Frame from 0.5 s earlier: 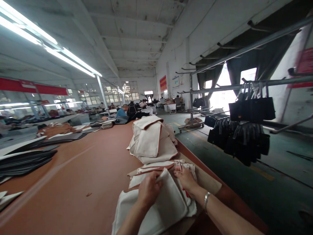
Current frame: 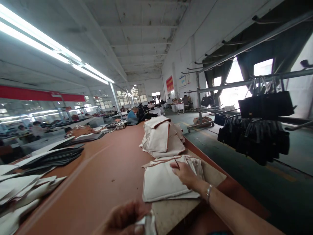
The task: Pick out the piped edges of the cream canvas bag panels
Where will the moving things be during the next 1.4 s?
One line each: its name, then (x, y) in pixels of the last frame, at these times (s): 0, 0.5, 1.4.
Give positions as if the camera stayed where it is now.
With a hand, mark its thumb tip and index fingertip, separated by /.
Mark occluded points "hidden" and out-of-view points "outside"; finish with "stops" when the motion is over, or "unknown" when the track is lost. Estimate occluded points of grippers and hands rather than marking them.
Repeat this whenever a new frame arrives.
cream canvas bag panel: (165, 209) outside outside
thin metal awl: (176, 163) (177, 228) (182, 230)
right hand: (171, 170)/(169, 168) outside outside

